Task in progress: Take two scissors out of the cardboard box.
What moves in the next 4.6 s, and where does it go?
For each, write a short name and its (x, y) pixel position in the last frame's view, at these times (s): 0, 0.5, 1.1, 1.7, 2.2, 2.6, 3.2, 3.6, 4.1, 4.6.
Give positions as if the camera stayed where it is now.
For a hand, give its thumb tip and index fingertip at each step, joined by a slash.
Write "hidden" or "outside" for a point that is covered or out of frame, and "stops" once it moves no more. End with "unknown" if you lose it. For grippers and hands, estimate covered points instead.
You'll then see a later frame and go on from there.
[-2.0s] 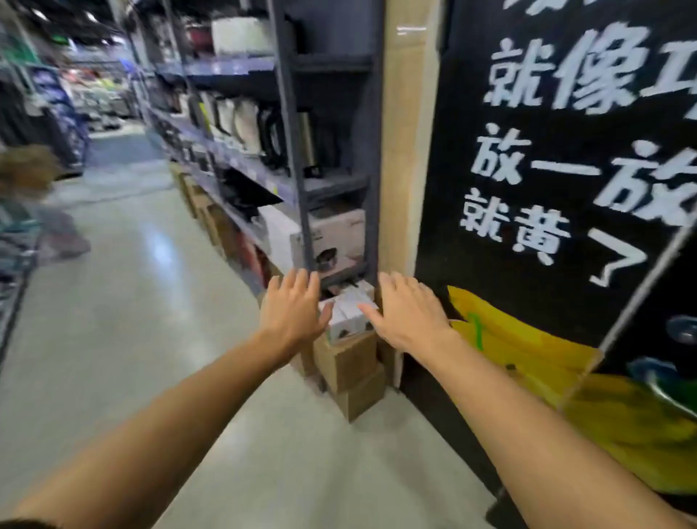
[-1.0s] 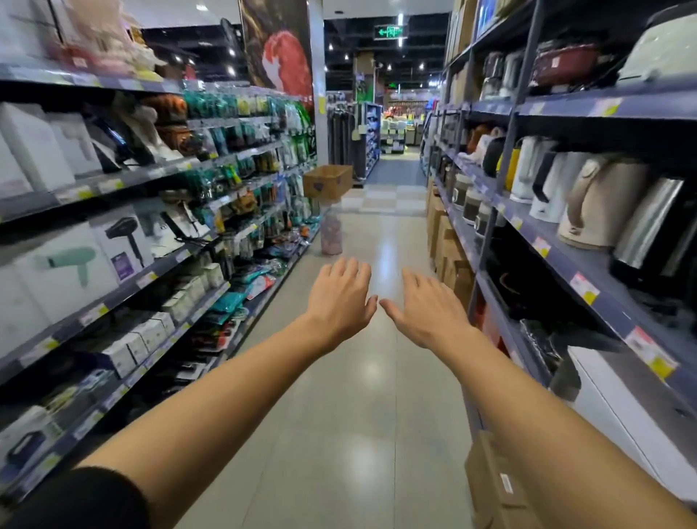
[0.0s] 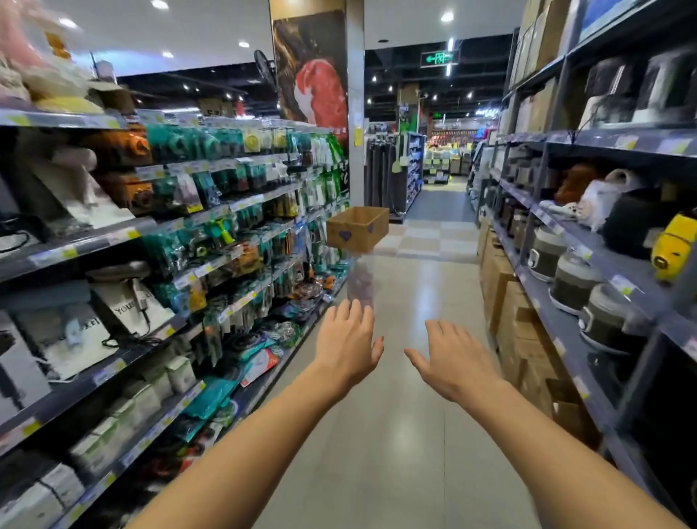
left hand: (380, 336)/(364, 310) (406, 249)/(395, 237) (409, 230)/(401, 222) (408, 214)/(401, 212) (392, 206)/(386, 206) (375, 210)/(369, 209) (360, 221)/(353, 222) (358, 228)/(351, 230) (362, 235)/(353, 237) (361, 235)/(353, 236)
right hand: (408, 347)/(429, 333) (424, 253)/(434, 251) (428, 232)/(436, 231) (418, 213)/(422, 212) (401, 204)/(404, 204) (381, 206)/(382, 206) (364, 219)/(364, 220) (360, 227)/(358, 228) (363, 231)/(358, 232) (365, 231)/(360, 232)

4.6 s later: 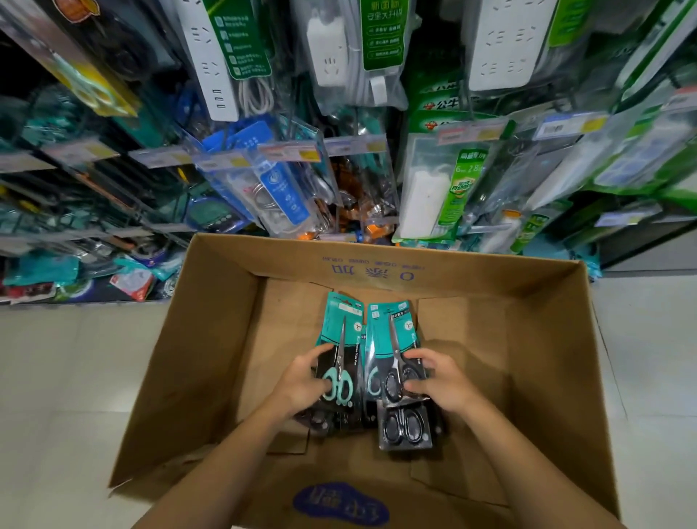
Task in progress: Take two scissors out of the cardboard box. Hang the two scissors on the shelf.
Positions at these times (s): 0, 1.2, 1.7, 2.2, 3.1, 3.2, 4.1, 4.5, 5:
mint-handled scissors pack with white label: (340, 351) outside outside outside outside outside outside outside outside
black-handled scissors pack: (396, 352) (36, 388) outside outside outside outside outside outside outside
left hand: (326, 388)/(332, 347) outside outside outside outside outside outside outside outside
right hand: (406, 391)/(403, 359) (23, 486)/outside outside outside outside outside (2, 89)/outside (19, 73)/(2, 35) (26, 72)/(24, 42)

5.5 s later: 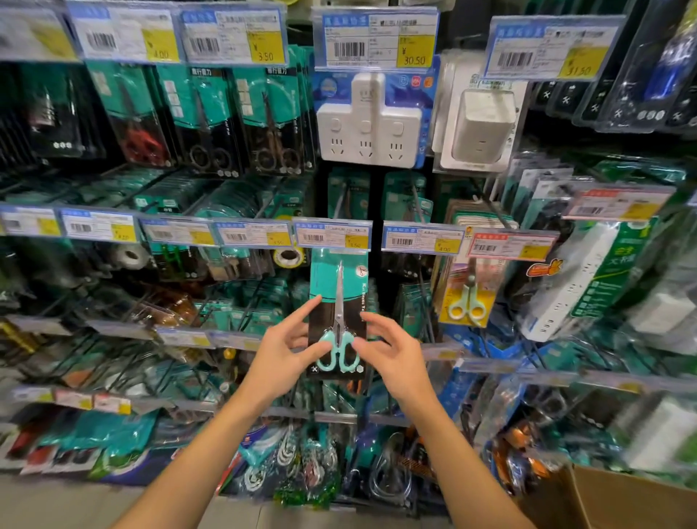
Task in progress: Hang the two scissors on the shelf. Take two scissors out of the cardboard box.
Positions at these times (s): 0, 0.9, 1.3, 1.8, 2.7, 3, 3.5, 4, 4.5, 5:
mint-handled scissors pack with white label: (339, 309) (331, 290) (333, 286) (333, 288) (342, 259) (345, 257) stops
left hand: (331, 340)/(322, 294) (321, 323)/(313, 279) (323, 322)/(317, 280) (323, 327)/(317, 286) (328, 286)/(324, 267) (328, 282)/(322, 261) (335, 317)/(327, 288) (367, 436)/(357, 392) outside outside
right hand: (355, 340)/(359, 315) (338, 333)/(342, 305) (340, 330)/(343, 302) (343, 336)/(346, 310) (350, 287)/(353, 270) (359, 277)/(358, 266) (349, 314)/(364, 290) (395, 428)/(416, 378) outside outside

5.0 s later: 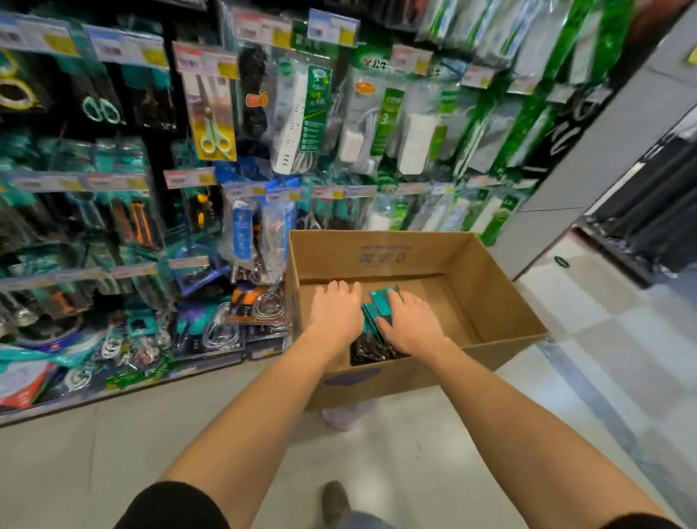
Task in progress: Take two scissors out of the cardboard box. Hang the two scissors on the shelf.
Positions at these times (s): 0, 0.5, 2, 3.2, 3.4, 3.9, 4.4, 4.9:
dark-handled scissors pack: hidden hidden (388, 322) (225, 268) (155, 271) (59, 212) (51, 132) (60, 119)
mint-handled scissors pack: (384, 311) (384, 311) (406, 307) (284, 252) (229, 252) (144, 198) (131, 131) (134, 112)
left hand: (357, 308)/(353, 282) (376, 314)/(370, 296) (389, 331)/(370, 314) (225, 305)/(212, 262) (160, 309)/(137, 265) (63, 247)/(36, 202) (50, 157)/(35, 121) (55, 145)/(44, 108)
right hand: (376, 317)/(390, 295) (398, 312)/(407, 296) (420, 322)/(407, 309) (297, 286)/(292, 254) (252, 288)/(245, 252) (170, 236)/(163, 201) (147, 163)/(147, 137) (150, 147)/(151, 119)

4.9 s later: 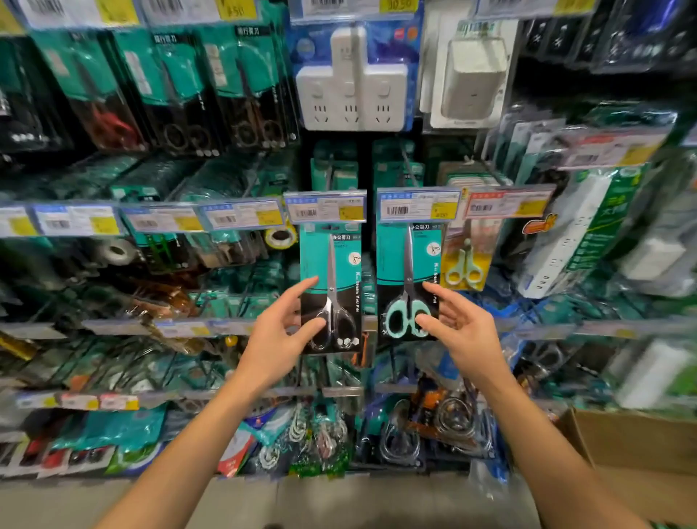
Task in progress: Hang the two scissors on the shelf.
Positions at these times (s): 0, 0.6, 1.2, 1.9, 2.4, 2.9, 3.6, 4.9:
dark-handled scissors pack: (331, 286) (336, 278) (333, 275) (334, 276) (338, 278) (329, 276) (331, 259) (329, 264)
mint-handled scissors pack: (409, 278) (410, 265) (401, 240) (394, 227) (398, 216) stops
left hand: (324, 317)/(318, 276) (328, 305)/(324, 263) (327, 300)/(325, 261) (328, 301)/(325, 263) (335, 304)/(327, 266) (323, 305)/(315, 264) (324, 290)/(317, 249) (320, 294)/(312, 248)
right hand: (419, 315)/(425, 282) (419, 301)/(425, 270) (409, 270)/(414, 245) (403, 259)/(406, 243) (354, 309)/(355, 288) (347, 312)/(346, 286) (346, 295)/(347, 271) (342, 297)/(345, 271)

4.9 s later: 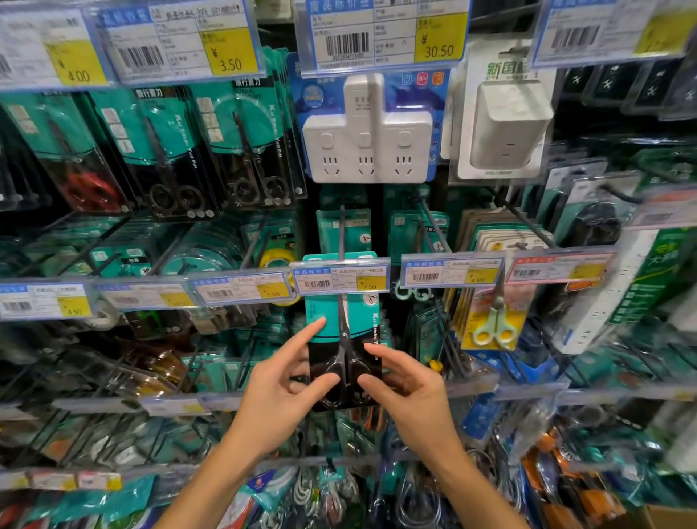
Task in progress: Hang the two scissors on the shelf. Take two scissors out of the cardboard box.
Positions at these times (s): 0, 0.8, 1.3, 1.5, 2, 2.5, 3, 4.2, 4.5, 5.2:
dark-handled scissors pack: (343, 330) (346, 345) (347, 306) (345, 296) (343, 287) (344, 270) (344, 270) hidden hidden hidden
left hand: (335, 376)/(324, 319) (338, 386)/(326, 325) (341, 342)/(330, 293) (340, 324)/(328, 291) (337, 318)/(322, 301) (343, 354)/(334, 312) outside/(413, 500) outside outside outside
right hand: (361, 377)/(364, 346) (365, 386)/(369, 354) (364, 339)/(367, 314) (363, 325)/(365, 302) (359, 314)/(359, 295) (365, 355)/(379, 314) outside/(477, 482) outside outside outside

